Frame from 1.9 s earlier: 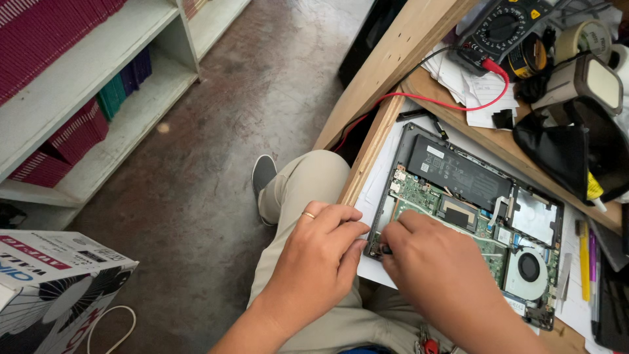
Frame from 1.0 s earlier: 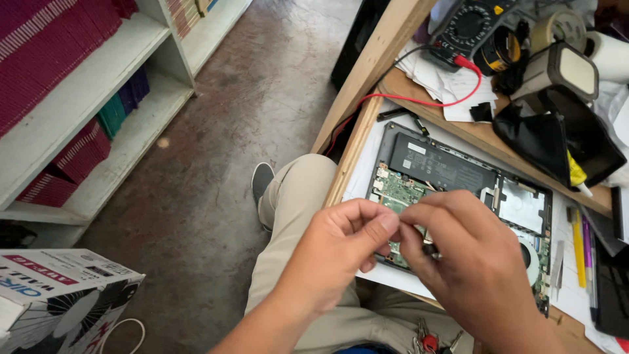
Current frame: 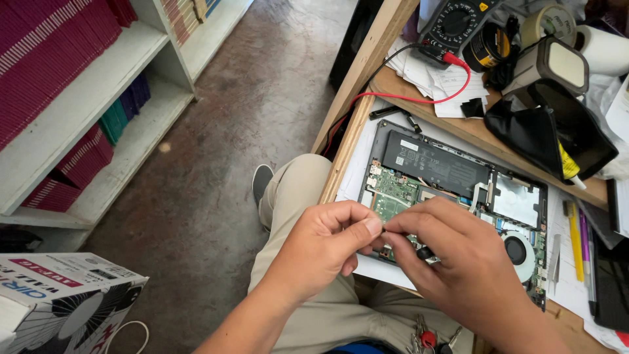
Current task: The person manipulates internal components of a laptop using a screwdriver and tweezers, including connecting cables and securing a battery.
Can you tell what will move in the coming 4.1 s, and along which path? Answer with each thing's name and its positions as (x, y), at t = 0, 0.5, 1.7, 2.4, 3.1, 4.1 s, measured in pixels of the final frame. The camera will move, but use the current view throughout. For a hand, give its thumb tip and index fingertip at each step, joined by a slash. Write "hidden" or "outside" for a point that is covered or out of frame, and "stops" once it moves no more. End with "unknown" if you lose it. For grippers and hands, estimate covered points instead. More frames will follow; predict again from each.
black-handled precision screwdriver: (425, 253) (417, 251) (376, 245) (375, 256) (417, 217) (411, 219)
left hand: (379, 223)/(380, 237) (375, 226)/(376, 235) (339, 214)/(344, 215) (342, 215)/(346, 218) (380, 233)/(389, 232) (375, 230)/(385, 232)
right hand: (389, 234)/(391, 229) (385, 231)/(386, 231) (383, 247)/(389, 245) (378, 249)/(387, 254) (405, 226)/(419, 189) (398, 229)/(410, 202)

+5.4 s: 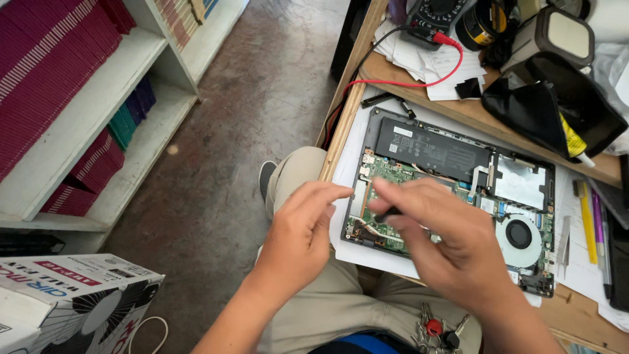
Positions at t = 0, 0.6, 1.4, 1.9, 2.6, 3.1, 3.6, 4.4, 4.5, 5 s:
black-handled precision screwdriver: (388, 213) (384, 219) outside outside outside (495, 353) (440, 328) (411, 269) (404, 255) (381, 252)
left hand: (322, 212)/(353, 192) (359, 246)/(362, 216) (326, 235)/(330, 213) (321, 233)/(327, 208) (367, 329)/(375, 327) unknown
right hand: (393, 215)/(377, 183) (384, 221)/(380, 191) outside (615, 337)/(623, 350) (500, 340)/(504, 351) (433, 299)/(435, 337) (416, 294)/(411, 317) (388, 257)/(387, 253) (384, 242)/(382, 235) (380, 236)/(367, 231)

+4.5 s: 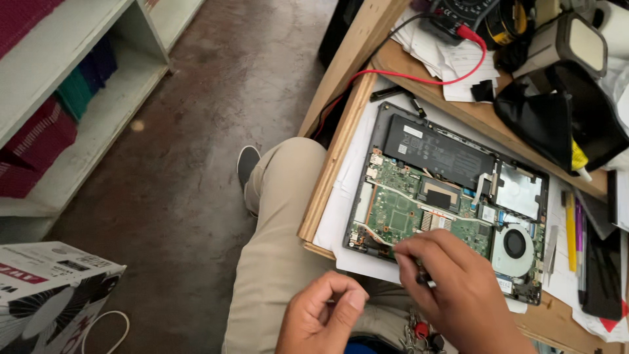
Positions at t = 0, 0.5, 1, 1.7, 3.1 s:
black-handled precision screwdriver: (424, 276) (392, 267) (374, 271) hidden (438, 241)
left hand: (361, 292)/(365, 301) (338, 284)/(342, 294) (341, 284)/(345, 292) (341, 282)/(345, 293) (368, 258)/(381, 243)
right hand: (401, 259)/(398, 251) (391, 250)/(378, 244) (386, 254)/(387, 259) (383, 254)/(385, 255) (450, 248)/(454, 225)

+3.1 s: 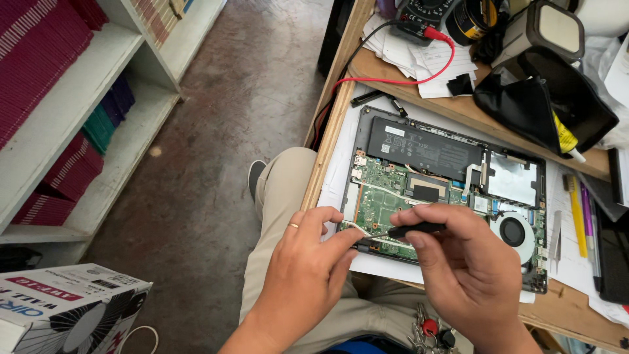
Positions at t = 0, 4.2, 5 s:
black-handled precision screwdriver: (405, 230) (574, 279) (591, 284)
left hand: (349, 253)/(359, 238) (349, 176)/(355, 158) (346, 181)/(340, 162)
right hand: (417, 236)/(418, 214) (577, 281)/(583, 279) (601, 269)/(610, 261)

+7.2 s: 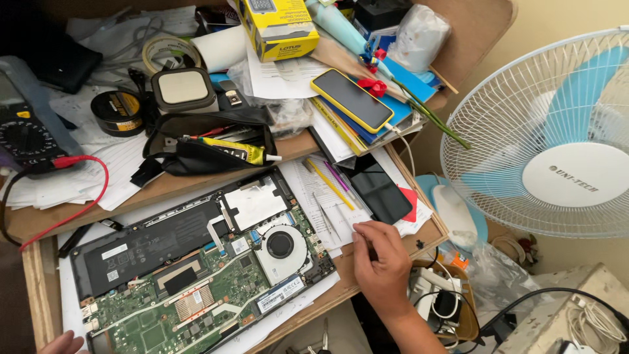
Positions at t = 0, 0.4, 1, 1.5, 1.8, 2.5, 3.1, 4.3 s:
right hand: (357, 235)/(355, 227) (296, 345)/outside (360, 284)/(358, 277) (360, 281)/(355, 272) (361, 281)/(355, 272) (360, 280)/(354, 271) (360, 281)/(354, 271) (362, 285)/(360, 268)

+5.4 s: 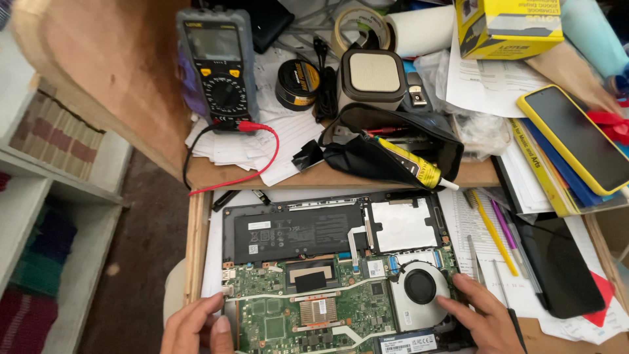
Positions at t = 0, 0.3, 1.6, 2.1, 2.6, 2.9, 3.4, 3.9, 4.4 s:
right hand: (455, 336)/(441, 298) (447, 351)/(439, 311) (488, 337)/(434, 313) (503, 335)/(444, 314) (497, 331)/(451, 289) (486, 329)/(450, 283) (461, 326)/(443, 283) (484, 305)/(457, 278) (469, 301)/(452, 282)

